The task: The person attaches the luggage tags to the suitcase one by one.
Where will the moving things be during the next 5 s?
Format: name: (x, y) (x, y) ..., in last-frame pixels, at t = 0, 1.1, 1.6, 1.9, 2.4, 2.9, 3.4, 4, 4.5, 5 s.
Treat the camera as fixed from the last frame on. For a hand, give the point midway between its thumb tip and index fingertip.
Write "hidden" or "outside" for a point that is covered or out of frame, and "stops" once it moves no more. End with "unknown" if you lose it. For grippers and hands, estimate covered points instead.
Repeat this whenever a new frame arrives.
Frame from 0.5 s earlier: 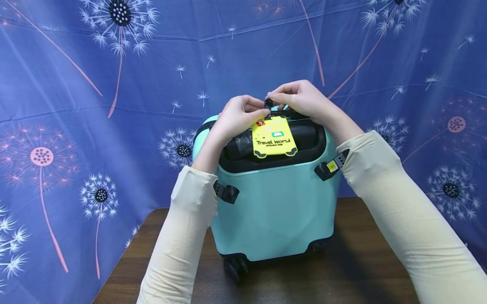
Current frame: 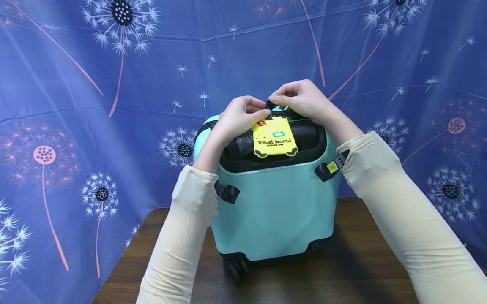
left hand: (273, 108) (274, 107) (274, 108) (274, 107) (274, 107) (274, 107) (275, 108) (277, 108) (277, 108) (262, 118)

